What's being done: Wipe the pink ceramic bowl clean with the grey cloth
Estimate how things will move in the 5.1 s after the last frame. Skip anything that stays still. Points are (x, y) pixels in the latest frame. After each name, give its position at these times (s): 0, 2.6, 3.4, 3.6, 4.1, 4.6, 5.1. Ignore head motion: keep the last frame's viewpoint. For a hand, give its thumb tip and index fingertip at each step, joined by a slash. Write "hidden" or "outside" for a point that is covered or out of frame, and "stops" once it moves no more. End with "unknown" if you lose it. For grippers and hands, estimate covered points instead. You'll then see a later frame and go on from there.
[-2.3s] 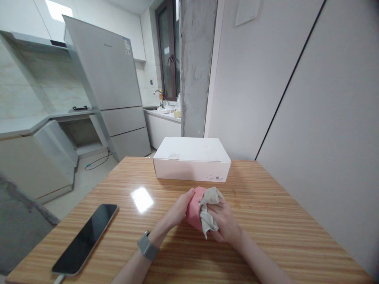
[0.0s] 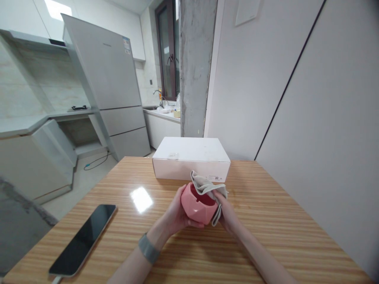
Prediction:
pink faceted ceramic bowl: (200, 205) (203, 199) (203, 210) (202, 203) (205, 206) (205, 203) (208, 205)
left hand: (188, 186)/(205, 194) (200, 200)/(194, 183) (194, 190)/(200, 191) (193, 190)/(195, 187) (192, 186)/(205, 194) (194, 187)/(203, 192) (194, 190)/(203, 198)

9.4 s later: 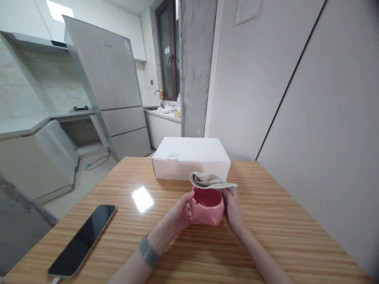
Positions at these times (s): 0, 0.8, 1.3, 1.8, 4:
pink faceted ceramic bowl: (207, 207) (200, 201) (201, 193) (197, 192) (204, 187)
grey cloth: (212, 186) (213, 186) (219, 185) (215, 186) (223, 188)
left hand: (194, 194)/(201, 198) (199, 201)/(199, 192) (188, 188)/(199, 187) (182, 184)/(190, 183) (187, 185)/(189, 179)

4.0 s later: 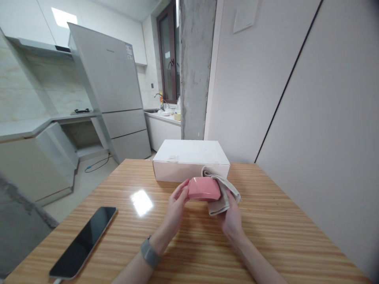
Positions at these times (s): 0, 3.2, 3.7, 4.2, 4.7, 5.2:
pink faceted ceramic bowl: (204, 189) (203, 194) (204, 194) (199, 196) (202, 194) (197, 196)
grey cloth: (223, 190) (221, 190) (218, 188) (216, 192) (220, 192) (214, 193)
left hand: (187, 187)/(190, 181) (184, 185)/(192, 185) (191, 192)/(201, 191) (194, 192)/(194, 185) (192, 190)/(199, 187) (197, 194)/(193, 186)
right hand: (225, 189)/(221, 184) (220, 192)/(217, 186) (222, 187)/(213, 183) (218, 193)/(215, 188) (221, 187)/(213, 182) (214, 197)/(212, 191)

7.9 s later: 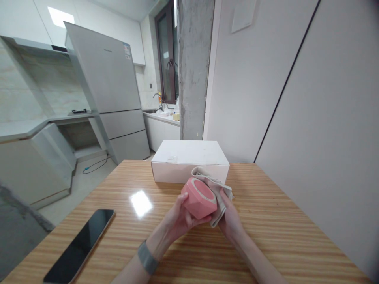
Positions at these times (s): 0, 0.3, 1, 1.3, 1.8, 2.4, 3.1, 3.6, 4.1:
left hand: (187, 191)/(200, 191) (186, 188)/(197, 187) (191, 193)/(193, 184) (195, 198)/(190, 184) (193, 194)/(190, 182) (197, 202)/(184, 180) (198, 201)/(187, 182) (201, 203)/(189, 181) (205, 212)/(192, 181)

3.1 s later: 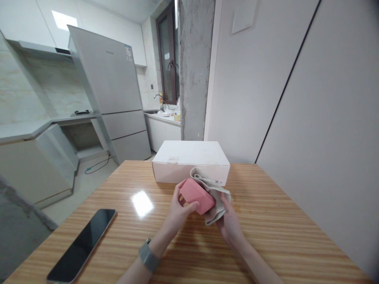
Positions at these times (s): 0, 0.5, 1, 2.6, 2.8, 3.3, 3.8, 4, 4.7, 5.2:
left hand: (199, 201)/(187, 182) (202, 203)/(190, 181) (206, 212)/(193, 182) (202, 206)/(189, 181) (200, 204)/(187, 180) (188, 191)/(195, 187) (200, 202)/(190, 181) (196, 197)/(188, 181) (203, 210)/(191, 179) (198, 202)/(187, 182)

